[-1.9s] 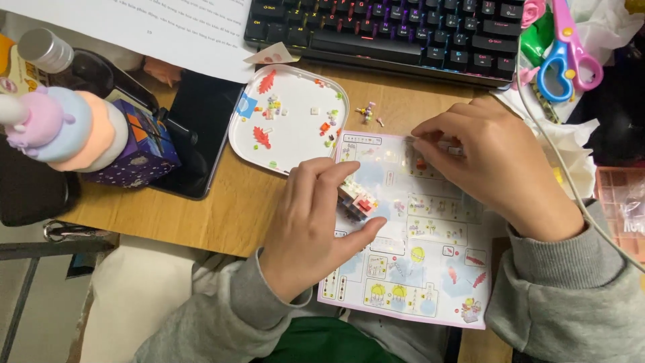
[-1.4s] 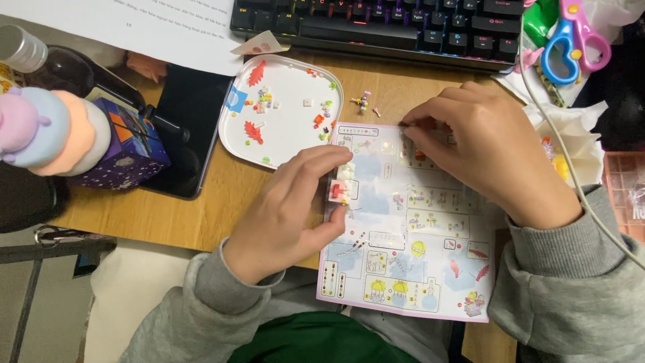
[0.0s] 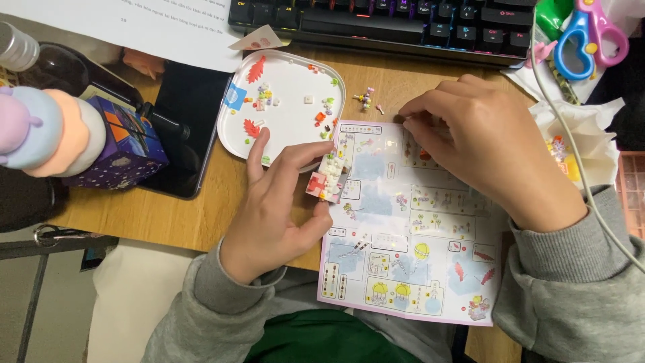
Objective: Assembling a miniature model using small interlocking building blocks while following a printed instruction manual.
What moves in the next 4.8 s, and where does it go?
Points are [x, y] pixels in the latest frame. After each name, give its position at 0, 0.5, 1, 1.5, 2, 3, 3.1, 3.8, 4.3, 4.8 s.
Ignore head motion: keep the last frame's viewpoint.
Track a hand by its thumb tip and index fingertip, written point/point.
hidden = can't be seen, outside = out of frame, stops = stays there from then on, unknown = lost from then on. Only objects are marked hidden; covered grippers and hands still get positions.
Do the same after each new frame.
tiny white rod with pink tip: [380, 109] [380, 109] [380, 109] [380, 109] [380, 109] [380, 109] [380, 109] [380, 109] [378, 106] [393, 98]
left hand: [322, 205]/[328, 153] [324, 203]/[331, 154] [328, 200]/[337, 162] [325, 205]/[336, 163] [323, 207]/[336, 159] [321, 212]/[331, 167] [321, 209]/[330, 166] [318, 215]/[328, 165] [320, 210]/[328, 167] [321, 213]/[324, 169]
right hand: [413, 122]/[406, 115] [404, 129]/[406, 117] [396, 160]/[401, 124] [400, 162]/[411, 131] [402, 158]/[411, 128] [397, 161]/[407, 126] [398, 160]/[408, 126] [398, 154]/[395, 122] [387, 111]/[378, 97] [402, 94]/[399, 99]

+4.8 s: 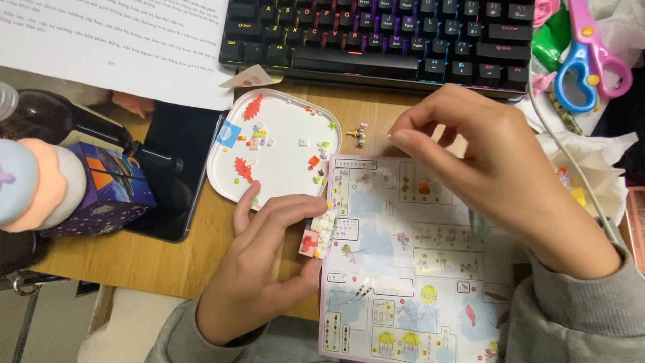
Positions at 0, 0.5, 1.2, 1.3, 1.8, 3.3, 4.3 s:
white and pink miniature block model: [317, 235] [318, 235] [326, 233] [324, 233] [333, 228] [343, 227] [338, 220]
tiny white rod with pink tip: [390, 137] [462, 171] [462, 205] [460, 205] [441, 150] [400, 182] [363, 199]
left hand: [318, 259]/[320, 213] [321, 261]/[325, 211] [328, 259]/[330, 212] [326, 258]/[331, 211] [335, 259]/[330, 204] [337, 246]/[351, 205] [321, 237]/[345, 192]
right hand: [399, 136]/[396, 140] [464, 166]/[464, 195] [469, 204]/[477, 236] [466, 201]/[466, 233] [445, 151]/[465, 172] [405, 191]/[404, 178] [371, 196]/[365, 192]

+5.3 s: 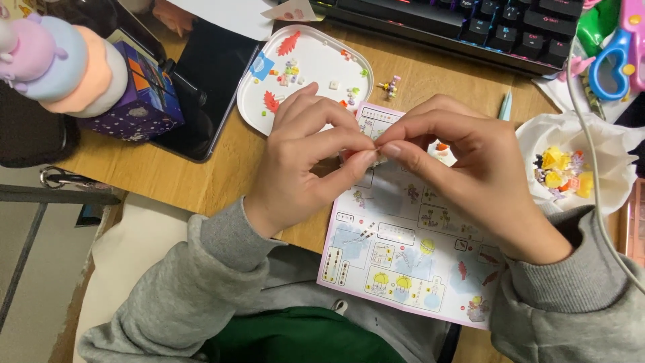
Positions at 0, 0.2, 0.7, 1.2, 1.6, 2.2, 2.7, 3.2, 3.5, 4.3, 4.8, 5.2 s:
white and pink miniature block model: [365, 157] [361, 159] [365, 157] [351, 151] [346, 147] [349, 152] [350, 153] [351, 156] [353, 157] [356, 160] [360, 162] [362, 163]
tiny white rod with pink tip: [377, 149] [393, 136] [431, 102] [479, 74] [476, 74] [471, 80] [466, 83] hidden hidden hidden hidden hidden
small orange block piece: [441, 147] [441, 147] [441, 147] [441, 147] [441, 147] [441, 147] [441, 147] [441, 147] [441, 147] [437, 134] [465, 105] [432, 128]
left hand: [372, 151]/[368, 157] [370, 154]/[365, 160] [359, 155]/[363, 120] [362, 164]/[355, 141] [356, 157]/[347, 138] [358, 161]/[348, 128] [359, 166]/[351, 139] [360, 170]/[355, 145] [361, 172]/[356, 147] [363, 174]/[359, 154] [366, 175]/[363, 154] [369, 175]/[364, 155]
right hand: [386, 150]/[382, 141] [382, 150]/[377, 144] [437, 94]/[441, 93] [493, 64]/[495, 68] [490, 66]/[492, 68] [482, 67]/[483, 73] [479, 71]/[480, 77] [419, 140]/[420, 136] [429, 123]/[432, 123] [438, 141]/[427, 128] [453, 109]/[473, 108] [433, 123]/[447, 129]

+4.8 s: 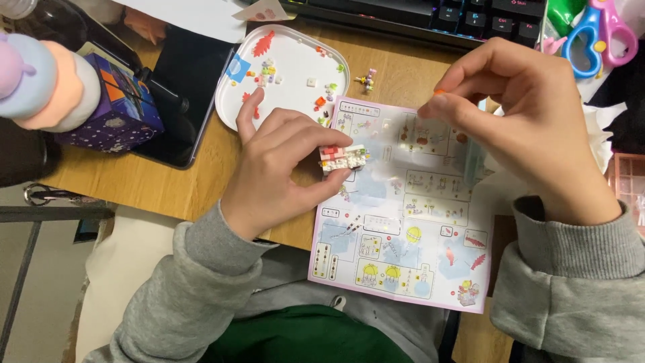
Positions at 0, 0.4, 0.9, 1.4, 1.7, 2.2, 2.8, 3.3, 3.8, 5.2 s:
small orange block piece: [439, 93] [409, 118] [372, 149] [362, 151] [360, 151] [358, 148] [359, 139] [365, 147] [362, 147] [391, 101]
left hand: [350, 170]/[344, 149] [353, 169]/[346, 150] [359, 156]/[357, 151] [353, 155]/[348, 157] [350, 156]/[345, 163] [349, 150]/[340, 164] [351, 151]/[343, 159] [363, 172]/[353, 144] [362, 170]/[352, 149] [383, 107]/[369, 109]
right hand: [429, 98]/[448, 95] [410, 113]/[424, 118] [368, 166]/[378, 153] [364, 166]/[365, 146] [356, 162]/[363, 150] [356, 159]/[361, 149] [361, 146]/[358, 136] [368, 153]/[369, 141] [369, 152]/[365, 141] [393, 106]/[395, 101]

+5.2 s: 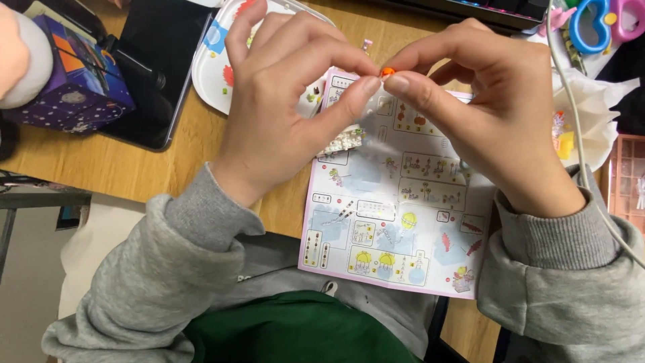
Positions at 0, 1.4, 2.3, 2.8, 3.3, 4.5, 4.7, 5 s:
white and pink miniature block model: [341, 141] [329, 141] [321, 144] [318, 145] [319, 148] [313, 152] [314, 148] [315, 142]
small orange block piece: [387, 73] [366, 122] [350, 124] [348, 125] [362, 114] [353, 118] stops
left hand: [378, 79]/[363, 81] [345, 158]/[347, 103] [339, 152]/[338, 129] [336, 150]/[336, 129] [344, 160]/[342, 125] [331, 142]/[332, 137] [328, 138]/[334, 141] [321, 131]/[334, 139]
right hand: [389, 78]/[391, 73] [370, 130]/[371, 120] [354, 134]/[359, 117] [361, 127]/[356, 119] [361, 120]/[369, 106] [358, 124]/[358, 112] stops

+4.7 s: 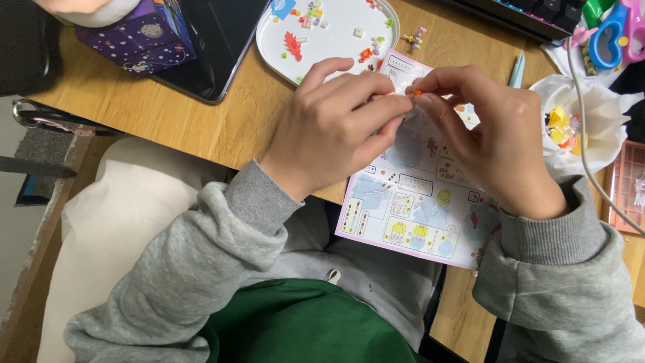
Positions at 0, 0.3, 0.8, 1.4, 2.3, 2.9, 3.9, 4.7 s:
white and pink miniature block model: [389, 111] [391, 106] [399, 102] [398, 99] [400, 96] [401, 107] [396, 109] [394, 109]
left hand: [394, 108]/[403, 109] [389, 100]/[404, 108] [394, 102]/[404, 108] [393, 99]/[404, 105] [393, 97]/[402, 105] [397, 115]/[394, 108] [399, 118]/[394, 97] [398, 115]/[400, 97]
right hand: [422, 98]/[424, 87] [422, 98]/[423, 89] [421, 99]/[420, 91] [422, 94]/[417, 90] [421, 96]/[416, 88] [438, 95]/[423, 87] [444, 90]/[434, 83] [424, 94]/[431, 87]

